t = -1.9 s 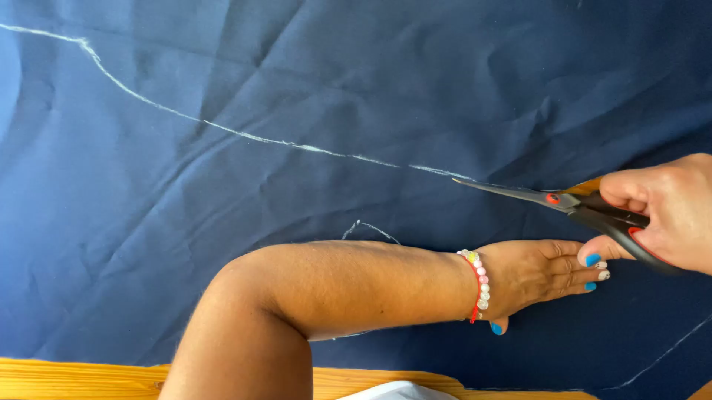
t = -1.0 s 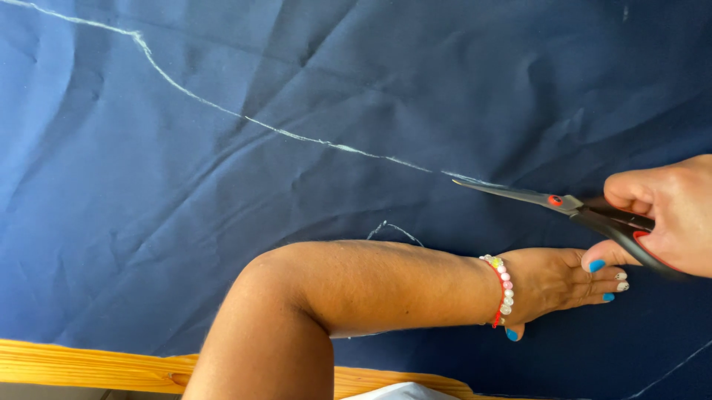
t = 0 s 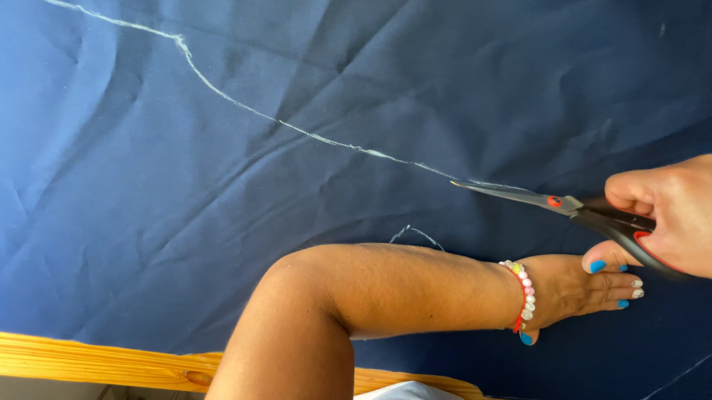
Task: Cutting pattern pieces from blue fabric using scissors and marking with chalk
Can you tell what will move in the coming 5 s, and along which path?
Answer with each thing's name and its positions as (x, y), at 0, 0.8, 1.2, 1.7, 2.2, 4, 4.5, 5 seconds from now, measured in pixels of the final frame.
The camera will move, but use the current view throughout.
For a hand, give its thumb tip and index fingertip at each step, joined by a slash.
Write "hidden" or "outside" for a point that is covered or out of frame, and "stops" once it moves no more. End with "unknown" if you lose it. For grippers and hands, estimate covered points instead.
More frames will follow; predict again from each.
black and red scissors: (568, 206) (551, 201) (546, 205) (529, 202) (528, 201) (476, 192) (467, 179) (456, 164)
left hand: (529, 340)/(625, 309) (524, 338)/(621, 305) (536, 346)/(630, 307) (539, 341)/(634, 308) (546, 343)/(647, 317) (608, 319)/(662, 293) (578, 320)/(649, 300) (563, 349)/(650, 316)
right hand: (581, 264)/(650, 226) (561, 255)/(630, 219) (555, 264)/(623, 228) (539, 260)/(609, 222) (537, 257)/(614, 221) (486, 252)/(554, 217) unknown

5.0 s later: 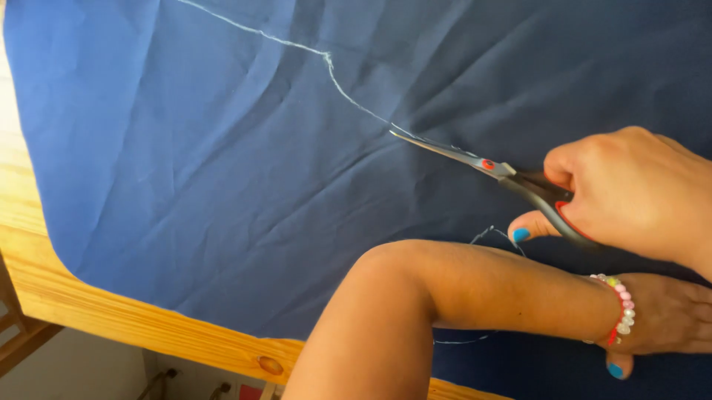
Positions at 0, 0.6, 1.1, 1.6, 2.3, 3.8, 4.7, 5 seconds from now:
black and red scissors: (502, 170) (502, 183) (503, 198) (501, 198) (492, 192) (452, 188) (414, 181) (410, 173)
left hand: (615, 379)/outside (405, 302)/(503, 261) (406, 297)/(502, 254) (405, 307)/(494, 278) (403, 307)/(491, 278) (388, 322)/(471, 310) (379, 363)/(447, 361) (341, 353)/(337, 341)
right hand: (579, 235)/(652, 213) (506, 242)/(570, 210) (502, 249)/(559, 225) (499, 250)/(557, 221) (491, 245)/(546, 219) (439, 242)/(494, 228) (396, 231)/(442, 232) (386, 224)/(431, 235)

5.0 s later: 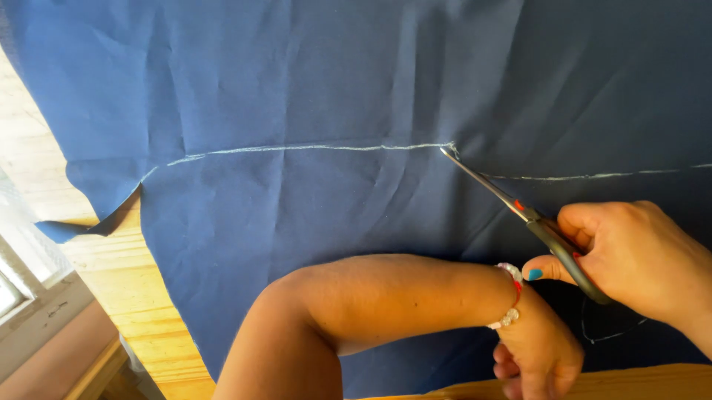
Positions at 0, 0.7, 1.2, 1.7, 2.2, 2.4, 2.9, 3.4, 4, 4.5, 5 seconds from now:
black and red scissors: (528, 214) (504, 224) (498, 231) (499, 229) (502, 228) (526, 211) (550, 163) (554, 157) (556, 153) (537, 156) (520, 157)
left hand: outside/(516, 391) outside/(527, 372) outside/(539, 385) outside/(534, 378) outside/(527, 399) outside/(596, 384) (591, 337)/(646, 254) (591, 326)/(642, 250) (593, 325)/(640, 249) stops
right hand: (526, 271)/(584, 271) (493, 280)/(536, 279) (482, 285)/(525, 285) (481, 285)/(518, 285) (483, 283)/(520, 285) (521, 276)/(578, 253) (576, 227)/(635, 166) (585, 217)/(636, 167) (585, 215)/(630, 162) (568, 213)/(621, 158) (553, 221)/(599, 161)

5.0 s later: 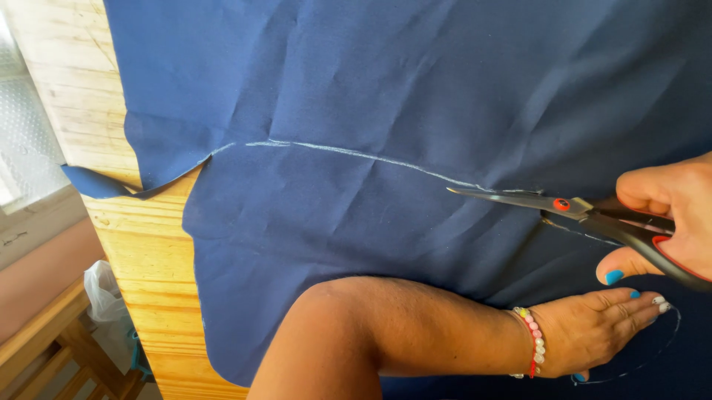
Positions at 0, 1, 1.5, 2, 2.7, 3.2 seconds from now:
black and red scissors: (575, 208) (556, 203) (543, 199) (530, 195) (518, 183) (504, 177)
left hand: (590, 370)/(654, 315) (592, 371)/(653, 316) (600, 368)/(653, 320) (614, 345)/(656, 319) (622, 346)/(658, 320) (635, 359)/(663, 322)
right hand: (594, 278)/(657, 234) (572, 269)/(631, 234) (555, 259)/(620, 223) (544, 258)/(608, 219) (532, 246)/(590, 213) (519, 241)/(589, 198)

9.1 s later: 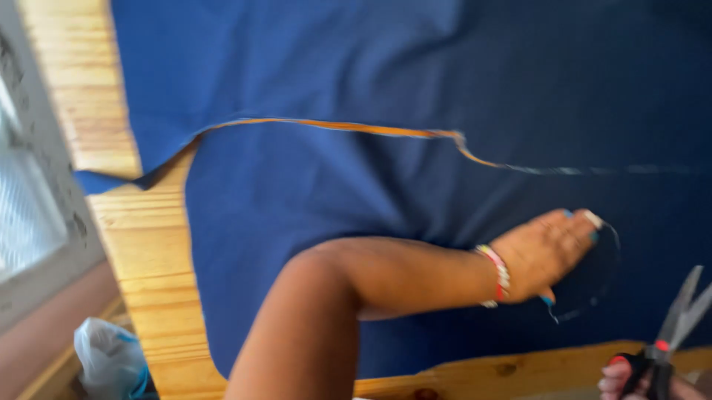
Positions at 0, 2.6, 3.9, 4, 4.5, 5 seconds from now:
black and red scissors: (661, 351) (710, 258) hidden hidden hidden hidden
left hand: (550, 302)/(594, 236) (533, 384)/(507, 368) (519, 370)/(544, 312) (520, 372)/(543, 313) (524, 373)/(546, 315) (522, 371)/(540, 311)
right hand: (672, 392)/(661, 379) outside (546, 320)/(548, 321) (546, 318)/(548, 320) (549, 321)/(549, 319) (556, 322)/(569, 318)

